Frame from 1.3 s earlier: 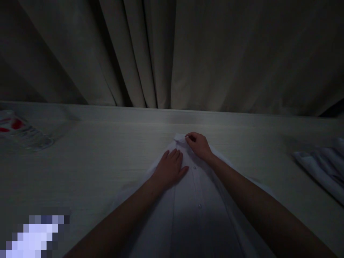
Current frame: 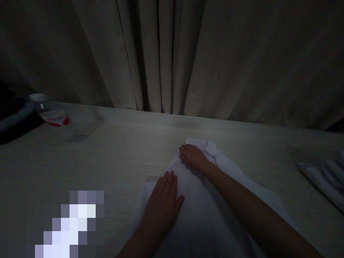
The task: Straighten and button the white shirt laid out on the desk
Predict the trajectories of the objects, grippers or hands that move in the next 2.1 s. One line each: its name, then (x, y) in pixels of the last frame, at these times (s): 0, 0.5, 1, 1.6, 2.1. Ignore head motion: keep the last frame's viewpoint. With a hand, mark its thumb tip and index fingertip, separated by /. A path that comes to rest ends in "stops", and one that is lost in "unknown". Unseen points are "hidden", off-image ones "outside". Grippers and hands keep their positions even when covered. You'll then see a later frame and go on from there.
left hand: (183, 201)/(177, 181) (182, 212)/(175, 184) (214, 161)/(213, 150) (200, 157)/(196, 146) (200, 151)/(195, 143)
right hand: (181, 157)/(180, 152) (178, 161)/(179, 147) (222, 165)/(218, 156) (219, 169)/(218, 157) (209, 152)/(209, 144)

